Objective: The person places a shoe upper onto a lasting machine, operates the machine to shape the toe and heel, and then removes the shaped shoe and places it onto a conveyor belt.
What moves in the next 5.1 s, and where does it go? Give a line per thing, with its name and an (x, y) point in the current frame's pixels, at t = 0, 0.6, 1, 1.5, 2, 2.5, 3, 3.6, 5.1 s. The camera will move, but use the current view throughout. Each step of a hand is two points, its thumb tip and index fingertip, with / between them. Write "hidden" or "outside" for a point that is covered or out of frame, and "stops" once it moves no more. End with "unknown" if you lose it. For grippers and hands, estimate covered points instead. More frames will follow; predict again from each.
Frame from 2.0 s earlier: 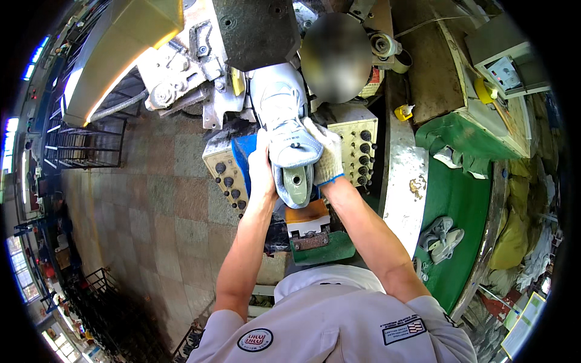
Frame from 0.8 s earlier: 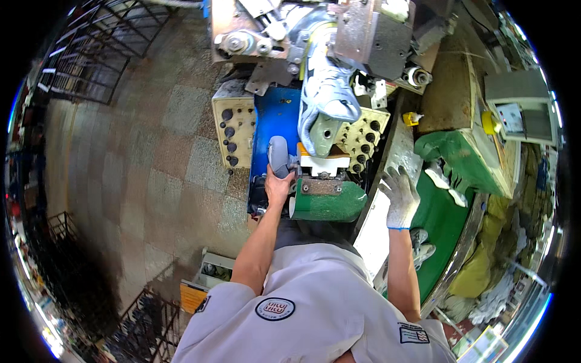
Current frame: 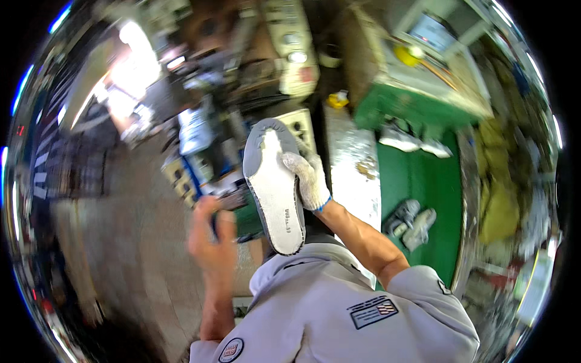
gray sneaker on a last: (274, 186) (417, 240) stops
gray sneaker on a last: (200, 141) (189, 142) (165, 151) (178, 165) (193, 181) (210, 197) hidden hidden (335, 181)
gray sneaker on a last: (399, 137) (399, 137) (400, 142) (384, 143) (245, 152) (203, 129) (204, 129) (210, 131) (210, 142)
left hand: (230, 218)/(211, 200) (198, 154)/(183, 150) (172, 177)/(167, 169) (200, 174)/(198, 172) (221, 140)/(219, 138) (191, 137)/(189, 131) (200, 136)/(209, 132) (200, 137)/(215, 138) (186, 173)/(183, 168)
right hand: (285, 157)/(278, 137) (427, 215)/(434, 220) (395, 139)/(393, 152) (390, 159)/(372, 148) (261, 140)/(255, 134) (219, 114)/(215, 113) (224, 121)/(220, 123) (227, 122)/(229, 134) (358, 159)/(339, 151)

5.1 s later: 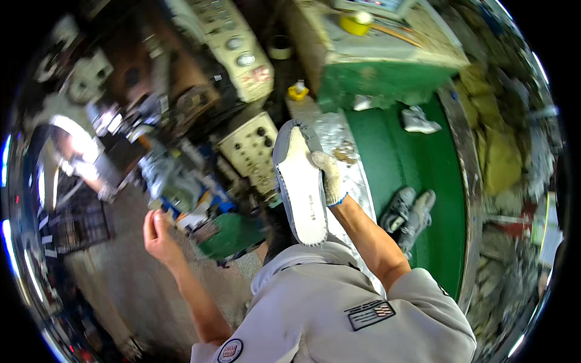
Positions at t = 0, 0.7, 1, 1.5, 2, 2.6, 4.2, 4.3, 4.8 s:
gray sneaker on a last: (300, 183) (376, 186) stops
gray sneaker on a last: (171, 180) (149, 200) (142, 206) hidden hidden hidden (231, 214) (227, 215) (206, 241)
gray sneaker on a last: (419, 121) (419, 121) (418, 127) (319, 144) (188, 184) (159, 173) (166, 181) stops
left hand: (157, 215)/(155, 211) (157, 198)/(151, 198) (156, 245)/(153, 246) (231, 149)/(225, 137) (167, 179)/(166, 173) (157, 179)/(173, 168) (236, 220)/(219, 214) (233, 226)/(216, 220) (210, 257)/(200, 249)
right hand: (315, 157)/(296, 151) (413, 131)/(413, 143) (413, 124)/(413, 128) (331, 147)/(315, 144) (204, 165)/(201, 162) (174, 154)/(173, 153) (272, 167)/(275, 161) (265, 169)/(268, 163) (269, 173)/(271, 164)

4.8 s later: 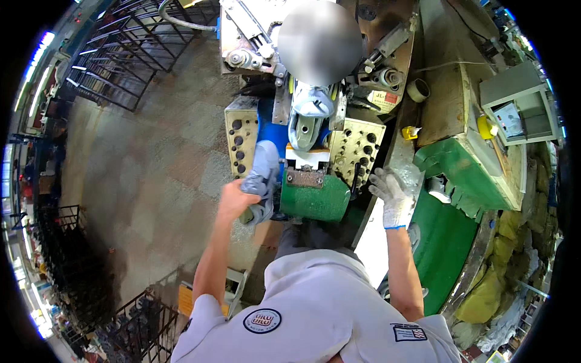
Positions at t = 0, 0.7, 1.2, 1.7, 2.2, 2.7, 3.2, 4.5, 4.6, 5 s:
gray sneaker on a last: (260, 181) (385, 216) (418, 262) stops
gray sneaker on a last: (310, 111) (310, 111) (268, 82) (282, 169) hidden hidden hidden hidden hidden (254, 192)
gray sneaker on a last: (438, 190) (438, 190) (438, 190) (434, 189) (376, 157) (324, 97) (309, 92) (312, 108) stops
left hand: (259, 199)/(251, 185) (293, 122)/(276, 106) (258, 115)/(250, 105) (230, 163)/(225, 165) (359, 125)/(354, 122) (291, 88)/(277, 76) (293, 99)/(301, 100) (282, 181)/(277, 173) (283, 190)/(279, 183) (251, 198)/(249, 188)
right hand: (391, 175)/(386, 169) (421, 207)/(409, 199) (434, 235)/(428, 246) (435, 191)/(431, 190) (389, 160)/(374, 151) (340, 94)/(332, 85) (327, 92)/(322, 86) (382, 153)/(374, 151) (387, 165)/(380, 162) (385, 167)/(376, 158)

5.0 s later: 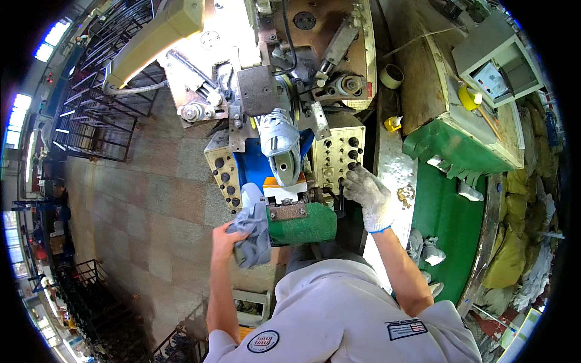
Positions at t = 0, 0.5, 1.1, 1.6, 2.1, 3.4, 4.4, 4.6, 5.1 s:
gray sneaker on a last: (251, 225) (333, 218) (426, 263) stops
gray sneaker on a last: (279, 143) (279, 143) (257, 136) hidden hidden hidden hidden hidden (278, 204)
gray sneaker on a last: (469, 191) (469, 191) (469, 191) (469, 191) (471, 204) (278, 124) (275, 129) (275, 124) (275, 136)
left hand: (248, 233)/(245, 223) (284, 206)/(285, 199) (253, 128)/(241, 124) (225, 159)/(218, 153) (221, 208)/(215, 201) (250, 113)/(241, 103) (254, 126)/(275, 130) (255, 123)/(277, 126) (286, 223)/(272, 203)
right hand: (368, 178)/(359, 169) (375, 188)/(349, 176) (449, 247)/(444, 244) (451, 242)/(449, 252) (463, 194)/(461, 201) (297, 116)/(295, 105) (287, 127)/(289, 128) (295, 120)/(289, 127) (378, 181)/(373, 175)

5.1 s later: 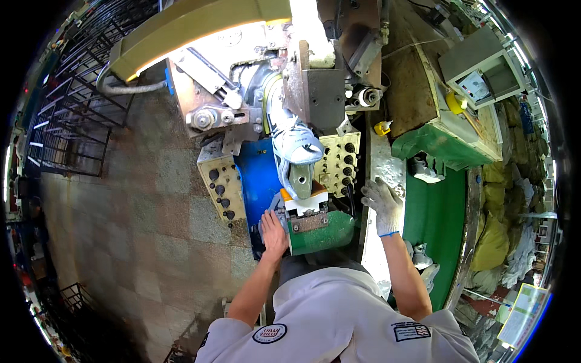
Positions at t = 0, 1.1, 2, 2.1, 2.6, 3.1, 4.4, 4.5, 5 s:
gray sneaker on a last: (275, 213) (406, 221) (425, 239) stops
gray sneaker on a last: (294, 145) (294, 145) (236, 165) (252, 179) (312, 191) (312, 191) (266, 215) (264, 216) (258, 234)
gray sneaker on a last: (427, 170) (427, 170) (427, 181) (429, 185) (360, 179) (299, 137) (298, 145) stops
left hand: (287, 232)/(272, 213) (268, 160)/(250, 151) (219, 201)/(219, 191) (214, 217)/(215, 213) (326, 152)/(320, 147) (265, 133)/(250, 121) (272, 179)/(254, 177) (283, 198)/(265, 189) (264, 229)/(245, 213)
right hand: (385, 185)/(377, 180) (428, 202)/(420, 198) (423, 184)/(418, 180) (426, 197)/(417, 187) (369, 167)/(352, 160) (317, 121)/(303, 118) (363, 149)/(343, 144) (381, 168)/(365, 162) (380, 186)/(369, 176)

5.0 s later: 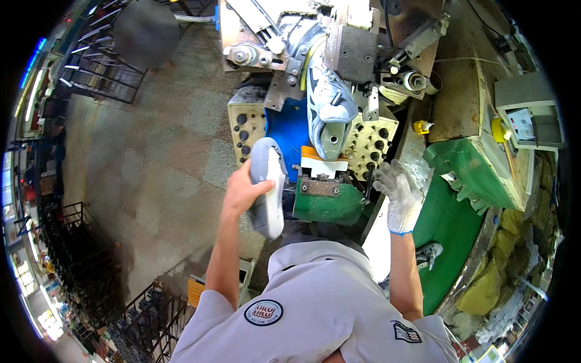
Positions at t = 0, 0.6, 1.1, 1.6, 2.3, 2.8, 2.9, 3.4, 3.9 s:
gray sneaker on a last: (268, 188) (364, 195) (424, 245) hidden hidden hidden hidden hidden hidden
gray sneaker on a last: (330, 107) (330, 107) (345, 117) (296, 87) (297, 122) (297, 148) (297, 148) hidden hidden
gray sneaker on a last: hidden (448, 177) (448, 177) (443, 176) (395, 169) (336, 106) (330, 97) (323, 96) (324, 101)
left hand: (273, 181)/(260, 161) (410, 180)/(404, 178) (351, 113)/(330, 83) (282, 108)/(276, 96) (372, 128)/(370, 128) (308, 81)/(298, 66) (306, 76)/(294, 62) (301, 87)/(318, 91) (302, 92)/(319, 98)
right hand: (403, 174)/(394, 162) (430, 176)/(419, 168) (444, 218)/(437, 228) (446, 173)/(442, 181) (407, 171)/(394, 155) (365, 100)/(357, 87) (356, 91)/(349, 78) (345, 93)/(338, 89) (341, 95)/(332, 104)

